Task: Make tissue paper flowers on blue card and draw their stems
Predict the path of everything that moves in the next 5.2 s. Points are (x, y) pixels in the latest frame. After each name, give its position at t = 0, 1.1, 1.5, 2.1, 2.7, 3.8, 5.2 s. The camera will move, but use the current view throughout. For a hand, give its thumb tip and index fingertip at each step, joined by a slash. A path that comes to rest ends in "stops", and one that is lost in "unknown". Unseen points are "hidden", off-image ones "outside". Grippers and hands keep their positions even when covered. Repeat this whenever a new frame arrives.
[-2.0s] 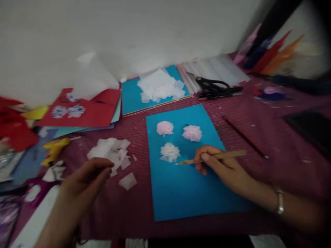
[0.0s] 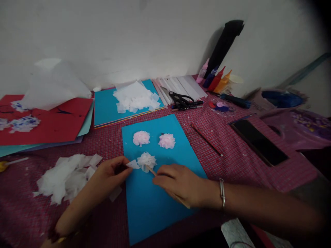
wooden stick tool: (169, 188) (169, 166) (169, 164) (166, 195) (172, 169) (172, 159) (175, 160)
white tissue square: (133, 165) (132, 171) (144, 169) hidden hidden hidden hidden
white tissue square: (115, 194) (115, 194) (115, 194) (115, 194) (115, 194) (137, 179) (140, 182)
left hand: (134, 168)/(131, 171) (131, 169)/(131, 171) (142, 167)/(142, 165) (137, 163)/(140, 163) (100, 174)/(102, 170) (137, 172)/(137, 178) (139, 176)/(144, 173)
right hand: (162, 188)/(154, 184) (163, 166)/(156, 170) (164, 164)/(158, 168) (158, 194)/(154, 190) (167, 170)/(162, 175) (164, 160)/(161, 165) (168, 161)/(165, 167)

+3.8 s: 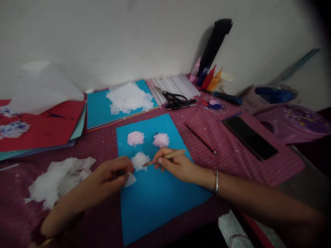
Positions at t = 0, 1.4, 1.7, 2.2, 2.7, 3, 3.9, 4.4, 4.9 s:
wooden stick tool: (164, 158) (168, 159) (165, 162) (169, 157) (162, 171) (161, 181) (171, 158) (172, 158) (167, 155)
white tissue square: (130, 180) (133, 182) (133, 182) (141, 171) (138, 172) hidden hidden hidden hidden
left hand: (129, 173)/(130, 179) (132, 177)/(138, 173) (133, 174)/(136, 172) (138, 168)/(143, 164) (138, 160)/(138, 159) (133, 157)/(135, 158) (64, 178)/(64, 179) (74, 174)/(72, 178) (93, 174)/(92, 178)
right hand: (157, 159)/(154, 165) (160, 161)/(158, 166) (157, 164)/(154, 171) (161, 158)/(159, 163) (157, 173)/(152, 178) (157, 181)/(151, 184) (164, 157)/(163, 165) (164, 158)/(163, 165) (162, 157)/(163, 160)

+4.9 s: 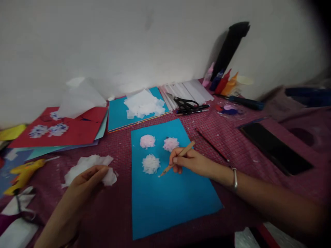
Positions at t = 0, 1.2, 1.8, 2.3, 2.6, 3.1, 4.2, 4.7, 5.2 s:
wooden stick tool: (177, 158) (173, 155) (183, 151) (179, 164) (176, 167) (175, 186) (176, 159) (181, 159) (176, 178)
white tissue square: (109, 177) (119, 182) (158, 173) (155, 174) (155, 173) hidden hidden hidden hidden
white tissue square: hidden (129, 178) (129, 178) (129, 178) (129, 178) (129, 178) (144, 199) (156, 174) (155, 170)
left hand: (113, 169)/(111, 173) (120, 182)/(117, 183) (155, 172)/(156, 169) (152, 171)/(153, 167) (151, 170)/(151, 167) (157, 191)/(160, 189) (138, 196)/(135, 205) (151, 171)/(150, 175) (145, 164)/(146, 164)
right hand: (172, 160)/(173, 163) (166, 158)/(164, 161) (176, 152)/(175, 154) (172, 167)/(169, 172) (172, 169)/(167, 175) (169, 186)/(166, 184) (170, 161)/(167, 165) (173, 161)/(172, 165) (171, 176)/(166, 182)

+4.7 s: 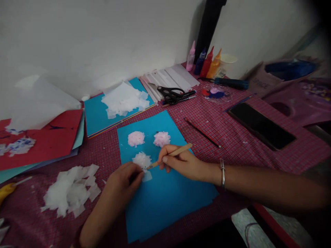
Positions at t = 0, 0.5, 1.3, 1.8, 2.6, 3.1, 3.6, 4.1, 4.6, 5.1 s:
wooden stick tool: (170, 156) (167, 177) (172, 157) (172, 158) (166, 156) (162, 153) (168, 161) (168, 176) (171, 158) (169, 154)
white tissue square: hidden hidden hidden hidden (130, 179) (147, 178) (145, 176) (144, 171) hidden hidden
left hand: (141, 173)/(141, 178) (133, 167)/(135, 166) (103, 190)/(108, 190) (91, 171)/(96, 170) (131, 174)/(129, 179) (144, 175)/(144, 175) (142, 168)/(142, 166) (134, 162)/(136, 162) (145, 177)/(137, 181) (139, 178)/(138, 184)
right hand: (162, 160)/(161, 165) (161, 177)/(157, 183) (164, 158)/(165, 166) (162, 159)/(164, 166) (160, 160)/(159, 164) (156, 155)/(155, 159) (161, 165)/(157, 171) (161, 174)/(157, 180) (164, 161)/(162, 168) (162, 157)/(160, 162)

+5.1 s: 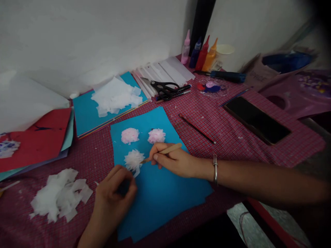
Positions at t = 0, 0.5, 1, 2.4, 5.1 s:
wooden stick tool: (161, 153) (159, 159) (156, 159) (161, 186) (158, 156)
white tissue square: (136, 172) (115, 174) (132, 176) hidden hidden
left hand: (132, 179)/(130, 185) (116, 172)/(113, 174) (130, 174)/(131, 173) (123, 162)/(125, 161) unknown
right hand: (155, 156)/(152, 162) (152, 163)/(149, 169) (150, 162)/(147, 169) (153, 186)/(150, 185) (153, 158)/(153, 166)

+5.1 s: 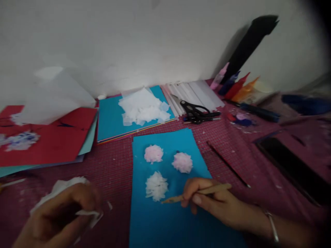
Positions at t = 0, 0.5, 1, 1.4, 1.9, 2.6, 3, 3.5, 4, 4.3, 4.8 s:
wooden stick tool: (197, 194) (192, 202) (188, 193) (196, 203) (192, 218) (202, 200) (199, 198) (208, 193) (203, 194) (201, 195) (207, 222)
white tissue square: hidden (142, 192) (160, 210) (157, 201) hidden hidden hidden hidden hidden hidden hidden
white tissue square: hidden hidden hidden hidden hidden hidden hidden hidden hidden (79, 209) (187, 224)
right hand: (193, 196)/(187, 204) (189, 203)/(181, 210) (185, 194)/(177, 200) (191, 204)/(184, 213) (187, 223)/(176, 217) (191, 200)/(187, 209) (190, 200)/(186, 209) (194, 195)/(191, 201) (192, 196)/(188, 202) (193, 197)/(189, 203) (192, 243)/(192, 232)

